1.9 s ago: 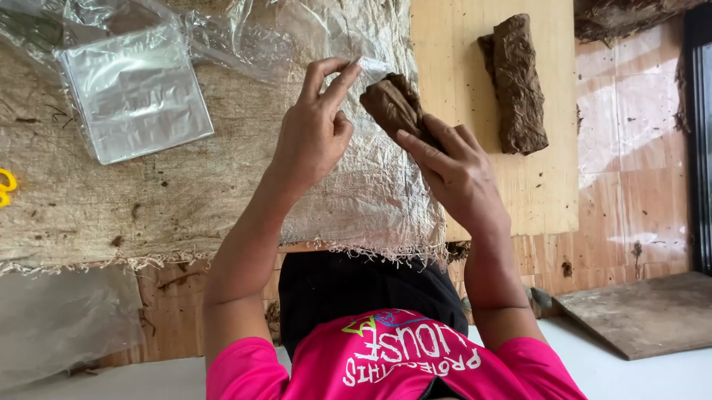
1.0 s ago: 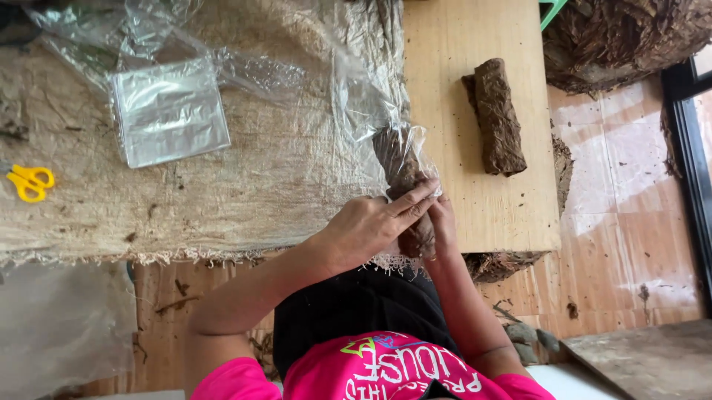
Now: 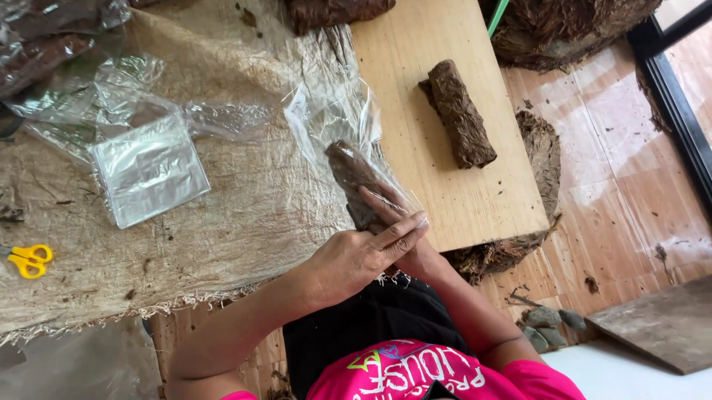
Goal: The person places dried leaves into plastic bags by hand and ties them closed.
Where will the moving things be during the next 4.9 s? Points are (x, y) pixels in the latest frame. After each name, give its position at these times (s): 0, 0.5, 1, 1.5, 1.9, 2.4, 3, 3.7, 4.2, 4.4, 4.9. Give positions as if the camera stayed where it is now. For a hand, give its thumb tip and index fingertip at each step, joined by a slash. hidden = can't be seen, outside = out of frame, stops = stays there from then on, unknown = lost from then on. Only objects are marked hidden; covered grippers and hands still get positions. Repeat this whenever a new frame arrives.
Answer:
rolled bundle of dried leaves: (365, 191) (375, 185) (372, 173) (375, 163) (368, 169) (358, 175) (366, 161) (330, 97) (321, 102) (288, 100) (222, 100)
clear plastic bag: (347, 150) (365, 136) (376, 169) (384, 176) (384, 185) (374, 188) (379, 178) (353, 113) (340, 112) (308, 96) (251, 96)
left hand: (379, 245)/(425, 222) (394, 252)/(428, 236) (412, 272)/(441, 259) (352, 144)/(288, 108) (337, 147)/(345, 134) (352, 153)/(334, 127) (365, 171)/(364, 158) (338, 115)/(347, 112) (333, 116)/(338, 111) (293, 104)/(301, 97) (235, 109)/(235, 99)
right hand: (369, 226)/(359, 194) (370, 229)/(372, 224) (368, 199)/(370, 164) (373, 185)/(380, 149) (366, 189)/(364, 158) (365, 196)/(360, 166) (369, 193)/(371, 169) (337, 125)/(333, 94) (337, 133)/(327, 100) (333, 157)/(342, 95) (375, 131)/(408, 58)

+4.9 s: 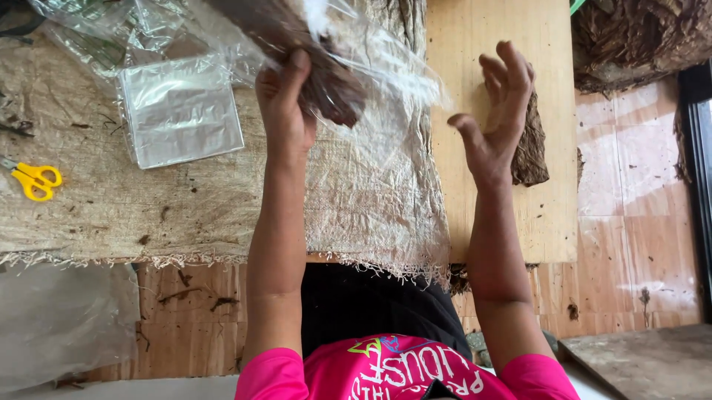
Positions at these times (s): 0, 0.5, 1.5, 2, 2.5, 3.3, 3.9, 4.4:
rolled bundle of dried leaves: (291, 50) (317, 60) (463, 254) (434, 236) (416, 221) (422, 246) (395, 308) (376, 316)
clear plastic bag: (323, 53) (326, 60) (465, 247) (437, 231) (419, 213) (427, 238) (395, 304) (378, 311)
left hand: (304, 64)/(305, 53) (321, 68)/(324, 58) (435, 292)/(504, 205) (474, 209)/(480, 206) (446, 175)/(446, 176) (437, 235)/(439, 229) (432, 244)/(416, 275) (439, 265)/(421, 290)
right hand: (445, 121)/(506, 50) (390, 145)/(397, 89) (513, 238)/(500, 260) (487, 149)/(486, 151) (439, 112)/(442, 110) (437, 193)/(438, 189) (459, 208)/(463, 197) (428, 204)/(413, 204)

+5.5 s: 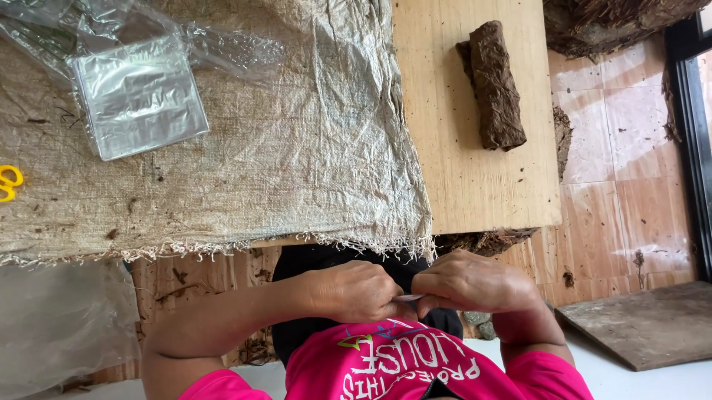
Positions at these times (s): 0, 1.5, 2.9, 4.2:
rolled bundle of dried leaves: (398, 313) hidden hidden (455, 157)
clear plastic bag: (405, 302) (412, 267) (430, 266) (455, 157)
left hand: (413, 315)/(381, 315) (400, 280)/(394, 280) (388, 281)/(404, 274) (407, 170)/(399, 178)
right hand: (418, 308)/(429, 302) (445, 264)/(438, 261) (456, 255)/(451, 249) (407, 190)/(403, 188)

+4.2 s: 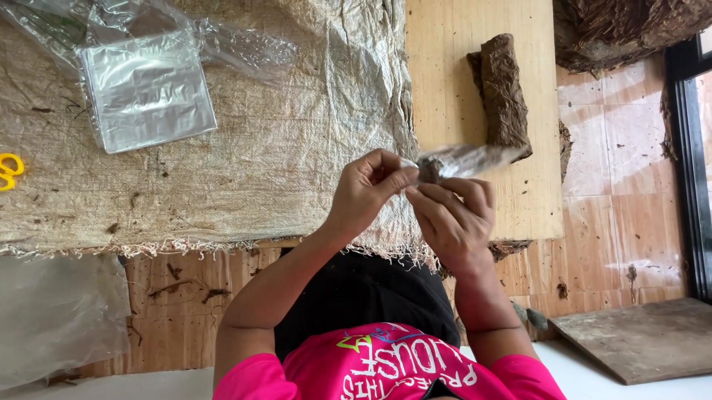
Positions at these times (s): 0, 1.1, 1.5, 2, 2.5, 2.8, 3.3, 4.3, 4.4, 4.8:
rolled bundle of dried leaves: (462, 162) (418, 180) (384, 189) (382, 190) (375, 188) (388, 179) (385, 200) (375, 213) (373, 219) (388, 28)
clear plastic bag: (462, 162) (416, 176) (390, 184) (389, 188) (382, 187) (395, 178) (389, 197) (380, 208) (376, 214) (386, 31)
left hand: (413, 173)/(405, 180) (400, 116)/(401, 115) (397, 113)/(395, 108) (392, 116)/(387, 112) (389, 113)/(383, 114) (393, 111)/(387, 107) (396, 137)/(391, 125) (386, 144)/(384, 147) (384, 150)/(383, 151) (370, 91)/(371, 94)
right hand: (412, 193)/(409, 191) (406, 101)/(412, 89) (401, 111)/(400, 105) (392, 119)/(395, 114) (391, 116)/(391, 107) (421, 98)/(413, 70) (401, 130)/(405, 118) (416, 133)/(420, 127) (419, 135)/(423, 128) (387, 111)/(385, 106)

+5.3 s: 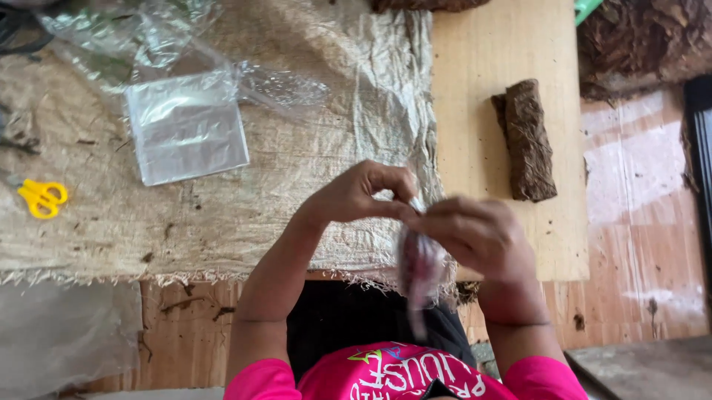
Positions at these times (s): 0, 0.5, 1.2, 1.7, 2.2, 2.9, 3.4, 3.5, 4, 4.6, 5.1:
rolled bundle of dried leaves: (419, 258) (416, 237) (404, 211) (399, 221) (378, 223) (369, 219) (365, 222) (364, 223) (372, 196) (379, 190) (383, 182)
clear plastic bag: (421, 260) (420, 237) (405, 209) (405, 219) (384, 219) (377, 218) (375, 221) (374, 221) (374, 191) (379, 185) (381, 178)
left hand: (412, 218)/(409, 210) (402, 181)/(399, 174) (397, 153)/(397, 150) (394, 156)/(396, 156) (401, 153)/(397, 148) (402, 157)/(400, 147) (402, 155)/(402, 153) (404, 156)/(402, 153) (373, 131)/(357, 117) (355, 124)/(347, 126) (375, 152)/(356, 98)
right hand: (429, 222)/(417, 223) (415, 172)/(411, 175) (406, 151)/(408, 148) (399, 162)/(407, 157) (409, 152)/(409, 141) (408, 157)/(411, 152) (414, 148)/(413, 143) (414, 145)/(414, 141) (369, 188)/(378, 132) (373, 188)/(372, 167) (372, 178)/(380, 151)

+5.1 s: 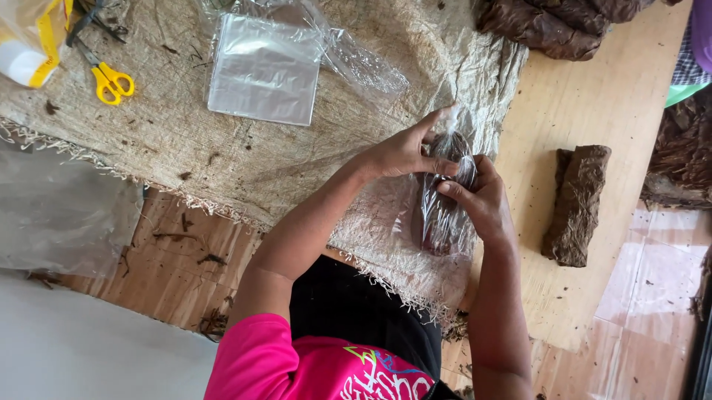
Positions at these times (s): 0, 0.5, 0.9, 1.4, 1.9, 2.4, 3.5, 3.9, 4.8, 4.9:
rolled bundle of dried leaves: (447, 196) (464, 122) (481, 162) (468, 173) (452, 153) (424, 165) (462, 153) (463, 152) (434, 175) (433, 176)
clear plastic bag: (447, 191) (467, 122) (481, 159) (468, 173) (451, 150) (424, 162) (460, 152) (463, 152) (435, 173) (434, 174)
left hand: (455, 165)/(455, 107) (430, 99)/(415, 91) (447, 161)/(470, 133) (481, 201)/(490, 141) (434, 114)/(446, 76) (424, 120)/(427, 117) (431, 114)/(427, 110) (434, 109)/(442, 89) (441, 129)/(443, 131) (442, 133)/(442, 128)
right hand: (441, 188)/(456, 166) (495, 168)/(501, 151) (539, 162)/(532, 156) (521, 165)/(521, 171) (442, 189)/(474, 144) (425, 198)/(435, 158) (458, 183)/(471, 150) (460, 183)/(482, 143) (429, 201)/(442, 159) (428, 200)/(437, 164)

